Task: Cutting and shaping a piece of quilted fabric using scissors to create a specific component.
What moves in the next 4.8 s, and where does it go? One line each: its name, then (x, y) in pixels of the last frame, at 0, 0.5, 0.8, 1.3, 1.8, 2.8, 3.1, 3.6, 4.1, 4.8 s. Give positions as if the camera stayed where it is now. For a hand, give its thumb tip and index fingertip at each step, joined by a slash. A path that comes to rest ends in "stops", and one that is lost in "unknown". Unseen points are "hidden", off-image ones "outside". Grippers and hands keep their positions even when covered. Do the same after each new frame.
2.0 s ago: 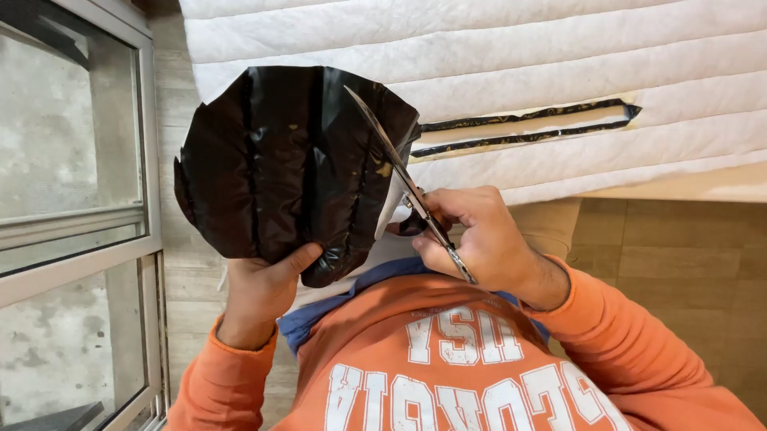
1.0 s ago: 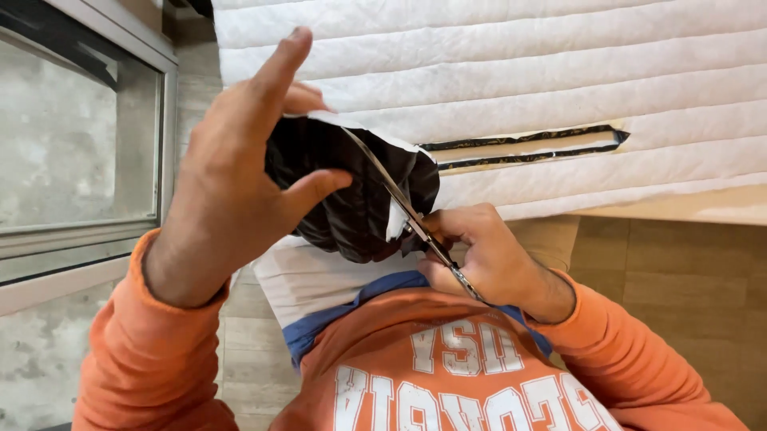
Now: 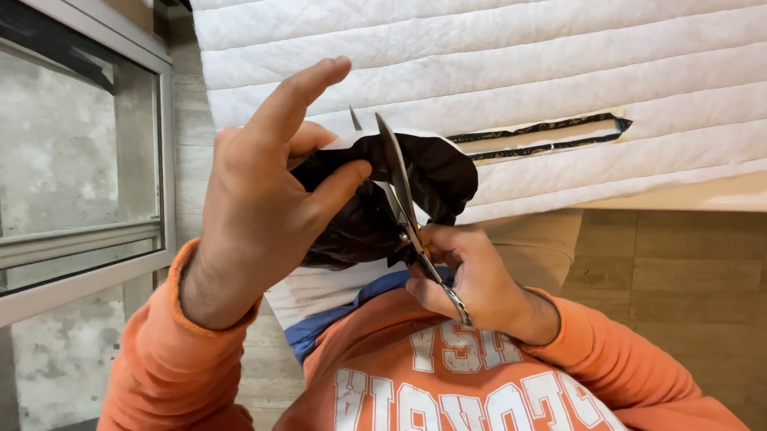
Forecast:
round black and white quilted fabric piece: (372, 201) (375, 218) (373, 217) (373, 217) (369, 221) (367, 218) (365, 214) (367, 220) (350, 233) (348, 233)
large metal scissors: (412, 233) (407, 234) (406, 234) (405, 232) (405, 232) (409, 229) (407, 228) (408, 228) (419, 239) (429, 233)
left hand: (362, 164)/(341, 66) (362, 180)/(336, 96) (369, 174)/(330, 90) (369, 175)/(328, 94) (370, 178)/(331, 93) (366, 191)/(310, 78) (354, 181)/(314, 80) (361, 197)/(325, 83) (343, 212)/(303, 49) (337, 214)/(289, 53)
right hand: (412, 280)/(414, 272) (406, 277)/(408, 270) (403, 276)/(410, 271) (403, 273)/(410, 268) (406, 271)/(414, 266) (409, 268)/(423, 266) (406, 270)/(409, 265) (406, 269)/(412, 263) (428, 279)/(440, 277) (447, 274)/(465, 253)

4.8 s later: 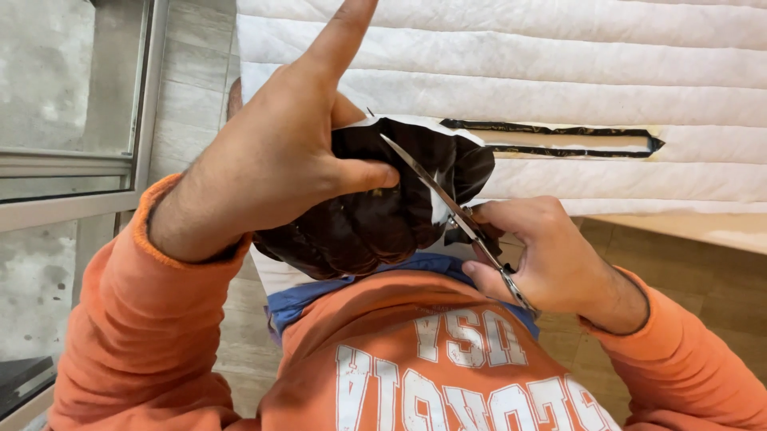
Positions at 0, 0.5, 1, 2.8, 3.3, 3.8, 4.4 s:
round black and white quilted fabric piece: (372, 204) (216, 36) outside outside outside outside (449, 16)
large metal scissors: (458, 218) (546, 282) (583, 260) (629, 203) (632, 200) (629, 213) (650, 223)
left hand: (384, 179)/outside (225, 15)/outside (516, 87)/(540, 73) (600, 241)/(576, 228) unknown
right hand: (470, 262)/(493, 244) (549, 320)/(537, 309) (581, 305)/(554, 280) (593, 240)/(594, 214) (594, 237)/(597, 209) (591, 243)/(597, 220) (610, 248)/(622, 228)

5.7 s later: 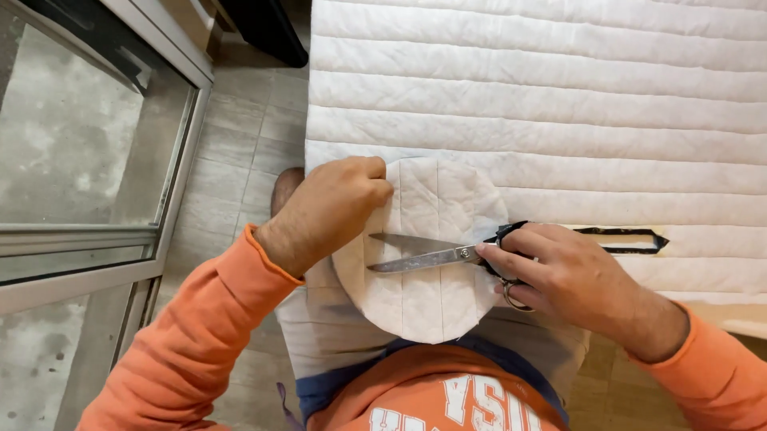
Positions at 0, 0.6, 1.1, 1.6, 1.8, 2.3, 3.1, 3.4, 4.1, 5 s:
large metal scissors: (465, 253) (461, 252) (461, 252) (460, 250) (472, 246) (473, 238) (467, 238) (496, 232) (499, 213) (466, 199)
left hand: (363, 191)/(362, 208) (369, 185)/(364, 199) (362, 183)/(376, 195) (377, 183)/(374, 198) (375, 194)/(377, 208) (369, 191)/(359, 204) (365, 193)/(380, 202) (363, 194)/(375, 206) (377, 170)/(388, 186) (407, 179)/(394, 183)
right hand: (502, 285)/(482, 249) (505, 285)/(479, 247) (502, 283)/(478, 246) (503, 283)/(478, 247) (506, 279)/(489, 243) (511, 272)/(486, 234) (508, 272)/(484, 234) (529, 270)/(511, 231) (539, 250)/(525, 213) (492, 233)/(492, 199)

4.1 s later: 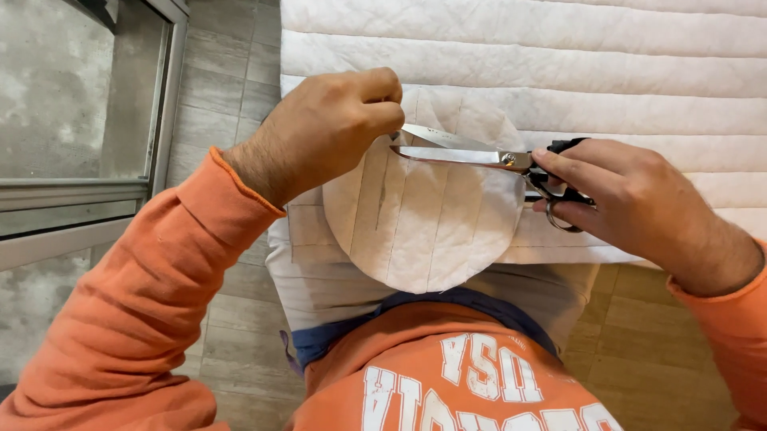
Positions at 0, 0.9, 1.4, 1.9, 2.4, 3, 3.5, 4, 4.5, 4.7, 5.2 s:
round black and white quilted fabric piece: (425, 194) (421, 197) (427, 199) (430, 200) (430, 200) (427, 221) (312, 308) (406, 202) stops
large metal scissors: (508, 159) (471, 142) (478, 141) (609, 136) (612, 146) (635, 173) (641, 200) (550, 246) (509, 242) stops
left hand: (366, 108)/(380, 128) (403, 119)/(387, 124) (389, 95)/(395, 114) (84, 196)/(108, 197) (164, 264)/(152, 273) (376, 296)/(371, 321) (371, 192)/(339, 195) (463, 109)/(456, 107) (454, 175)/(444, 172) (449, 183)/(454, 166) (456, 191)/(455, 167)
right hand: (551, 201)/(538, 159) (499, 182)/(501, 141) (509, 173)/(508, 142) (600, 187)/(630, 149) (609, 194)/(635, 163) (619, 223)/(652, 188) (632, 249)/(660, 217) (575, 287)/(588, 254) (547, 268)/(537, 245) (537, 272)/(536, 247) (537, 271)/(534, 245)

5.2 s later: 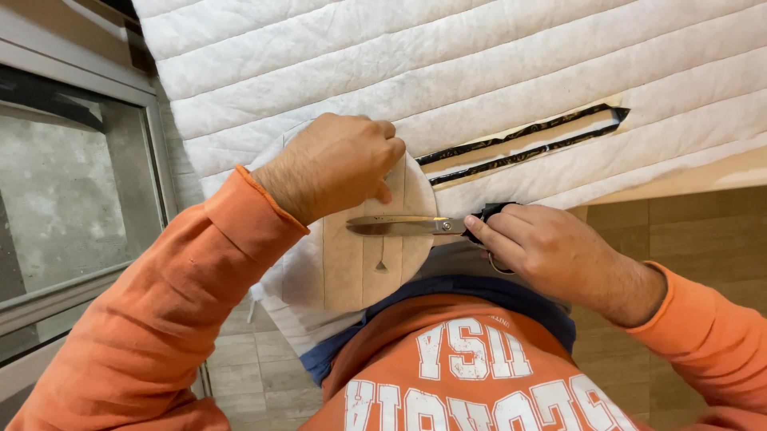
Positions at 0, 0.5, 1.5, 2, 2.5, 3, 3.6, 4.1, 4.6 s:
round black and white quilted fabric piece: (340, 218) (340, 216) (338, 215) (350, 219) (356, 219) (357, 219) (351, 213) stops
large metal scissors: (445, 225) (446, 226) (445, 226) (505, 197) (497, 188) (484, 187) (566, 150) (575, 165) (596, 193)
left hand: (385, 190)/(377, 168) (378, 160)/(373, 165) (375, 155)/(378, 162) (359, 147)/(377, 165) (396, 149)/(392, 166) (400, 154)/(394, 166) (147, 157)/(146, 173) (72, 315)/(62, 314) (177, 276)/(172, 226)
right hand: (482, 244)/(473, 220) (485, 246)/(473, 221) (492, 245)/(473, 223) (540, 234)/(536, 201) (533, 221)/(525, 186) (519, 220)/(512, 185) (573, 195)/(591, 160) (576, 211)/(597, 178) (591, 235)/(616, 203)

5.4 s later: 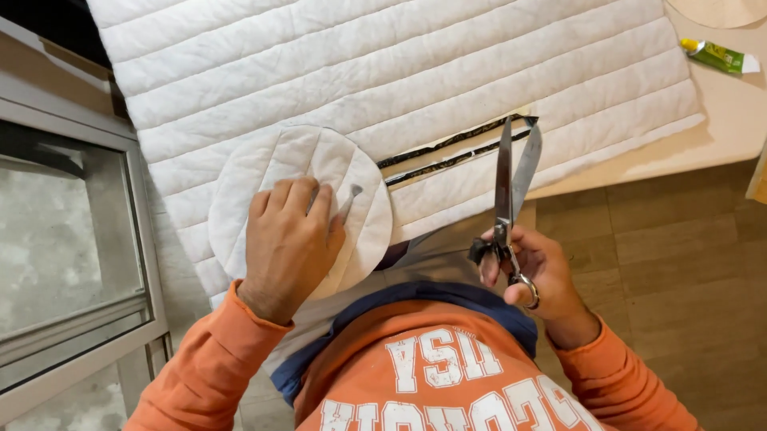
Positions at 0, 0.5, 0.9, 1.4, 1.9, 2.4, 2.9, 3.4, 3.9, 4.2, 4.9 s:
round black and white quilted fabric piece: (301, 213) (306, 212) (316, 208) (319, 207) (316, 206) (298, 176) (299, 180) (289, 174) stops
large metal scissors: (503, 227) (459, 276) (444, 277) (447, 277) (453, 286) (487, 271) (461, 230) (442, 212) (431, 212) (437, 216) (457, 212)
left hand: (340, 212)/(328, 188) (337, 216)/(332, 223) (357, 208)/(353, 213) (361, 217)/(354, 228) (357, 218)/(351, 228) (327, 192)/(312, 215) (331, 222)/(327, 232) (315, 219)/(313, 239) (321, 222)/(317, 239) (318, 222)/(315, 242) (319, 231)/(322, 234)
right hand: (501, 305)/(486, 235) (461, 318)/(461, 279) (455, 321)/(441, 293) (457, 320)/(443, 291) (464, 327)/(453, 304) (491, 309)/(486, 272) (489, 239)/(476, 218) (499, 196)/(457, 191) (485, 197)/(449, 191) (491, 204)/(461, 195) (509, 204)/(485, 192)

